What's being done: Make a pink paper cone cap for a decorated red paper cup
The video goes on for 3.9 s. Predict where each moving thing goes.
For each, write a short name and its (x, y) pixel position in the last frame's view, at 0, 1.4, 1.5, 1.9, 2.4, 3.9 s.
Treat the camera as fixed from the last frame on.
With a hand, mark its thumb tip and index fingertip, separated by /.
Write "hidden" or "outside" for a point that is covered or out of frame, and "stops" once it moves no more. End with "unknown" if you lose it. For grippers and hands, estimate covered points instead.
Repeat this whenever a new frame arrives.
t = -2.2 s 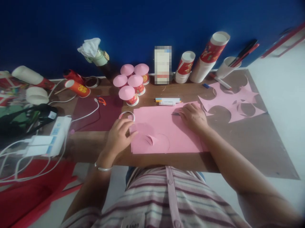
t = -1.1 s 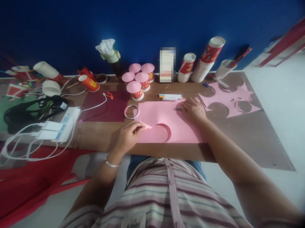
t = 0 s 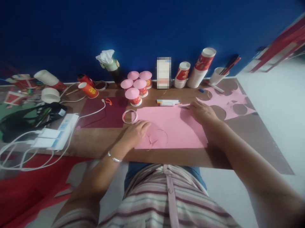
white tape roll: (130, 117) (128, 114) (128, 114) (119, 119) stops
small pink paper scrap: (152, 141) (152, 141) (152, 141) (152, 141) (157, 135) (159, 132)
left hand: (144, 130)/(151, 125) (132, 125)/(133, 119) (130, 124)/(131, 119) (123, 124)/(123, 123) (146, 134)/(146, 126) (143, 127)/(147, 126)
right hand: (192, 109)/(189, 111) (175, 121)/(171, 117) (176, 120)/(171, 117) (159, 142)/(157, 135) (157, 137)/(163, 141) (181, 143)/(180, 137)

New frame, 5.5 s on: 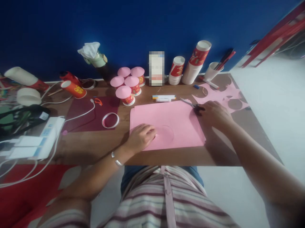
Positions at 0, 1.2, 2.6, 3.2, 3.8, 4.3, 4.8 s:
white tape roll: (111, 120) (111, 120) (111, 120) (111, 120) (110, 120) (133, 118) (143, 117)
black-handled scissors: (194, 107) (167, 133) (175, 121) (192, 107) stops
small pink paper scrap: (156, 135) (151, 134) (207, 86) hidden hidden hidden hidden
left hand: (154, 134)/(155, 134) (150, 136)/(152, 136) (195, 94)/(202, 90) (136, 133)/(140, 127) (128, 127)/(130, 124) (132, 127)/(134, 128) (134, 127)/(136, 126)
right hand: (201, 109)/(199, 109) (170, 148)/(167, 132) (182, 123)/(175, 118) (194, 109)/(191, 105) (172, 120)/(169, 115) (181, 119)/(176, 117) (183, 119)/(179, 118)

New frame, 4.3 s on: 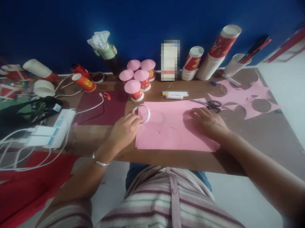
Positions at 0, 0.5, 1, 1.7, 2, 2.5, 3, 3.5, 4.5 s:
white tape roll: (141, 114) (151, 114) (151, 114) (151, 114) (165, 111) (191, 136) stops
left hand: (140, 124)/(141, 125) (142, 124)/(144, 123) (143, 128)/(141, 131) (144, 128)/(142, 127) (143, 126)/(141, 129) (151, 127)/(150, 130) (153, 127)/(151, 126) (152, 127)/(152, 130) (150, 127)/(150, 129)
right hand: (194, 118)/(188, 115) (196, 119)/(191, 117) (194, 139)/(194, 137) (163, 118)/(160, 117) (176, 118)/(175, 121) (206, 145)/(202, 146) (211, 146)/(204, 148) (228, 140)/(224, 135) (215, 141)/(214, 139)

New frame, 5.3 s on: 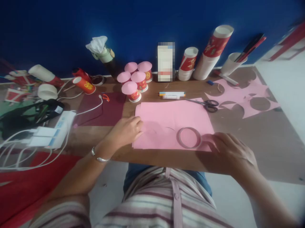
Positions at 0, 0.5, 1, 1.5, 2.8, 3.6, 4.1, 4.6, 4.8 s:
white marker with yellow end: (172, 95) (172, 95) (172, 95) (172, 95) (164, 92) (182, 88) (185, 89) (188, 90) (188, 90)
yellow marker cap: (162, 95) (162, 95) (162, 95) (162, 95) hidden (176, 88) stops
white marker with blue cap: (172, 92) (172, 92) (172, 92) (172, 92) hidden (182, 86) (185, 87) (188, 87) (188, 87)
white glue stick: (172, 97) (172, 97) (172, 97) (172, 97) (164, 95) (183, 91) (183, 93) (186, 94) (186, 94)
left hand: (143, 130)/(139, 127) (143, 126)/(143, 122) (148, 125)/(148, 121) (146, 123)/(148, 120) (133, 126)/(136, 128) (131, 124)/(132, 125) (130, 123)/(131, 124) (143, 128)/(146, 125) (163, 133)/(166, 118)

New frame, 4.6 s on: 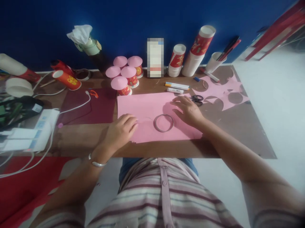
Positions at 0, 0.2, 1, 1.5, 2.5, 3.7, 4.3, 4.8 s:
white marker with yellow end: (177, 87) (177, 87) (177, 87) (177, 85) (179, 84) (202, 71) (195, 79) (188, 81)
yellow marker cap: (167, 85) (167, 85) (167, 85) (167, 84) (169, 82) (151, 100) (162, 95) (163, 92)
left hand: (136, 124)/(138, 121) (155, 127)/(158, 113) (162, 132)/(166, 114) (162, 132)/(167, 114) (156, 98)/(155, 91) (155, 99)/(153, 101) (158, 99)/(161, 95) (166, 144)/(170, 142)
right hand: (174, 108)/(169, 104) (184, 102)/(179, 98) (200, 93)/(196, 91) (189, 89)/(185, 88) (186, 87)/(184, 87) (205, 65)/(198, 72) (193, 74)/(191, 78) (187, 78)/(187, 82)

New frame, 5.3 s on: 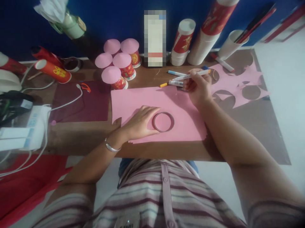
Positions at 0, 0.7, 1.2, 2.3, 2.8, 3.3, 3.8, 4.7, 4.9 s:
white marker with yellow end: (193, 75) (190, 76) (189, 78) (187, 77) (188, 78) (188, 78) (158, 101) (154, 105) (161, 102)
left hand: (159, 131)/(163, 110) (173, 147)/(180, 127) (172, 159)/(174, 131) (164, 133)/(166, 132) (162, 133)/(163, 135) (178, 157)/(179, 125) stops
right hand: (192, 69)/(190, 75) (188, 71)/(187, 76) (184, 75)/(184, 78) (184, 73)/(184, 77) (183, 74)/(183, 78) (182, 75)/(183, 78) (151, 109)/(156, 108) (150, 110)/(156, 113) (155, 106)/(161, 108)

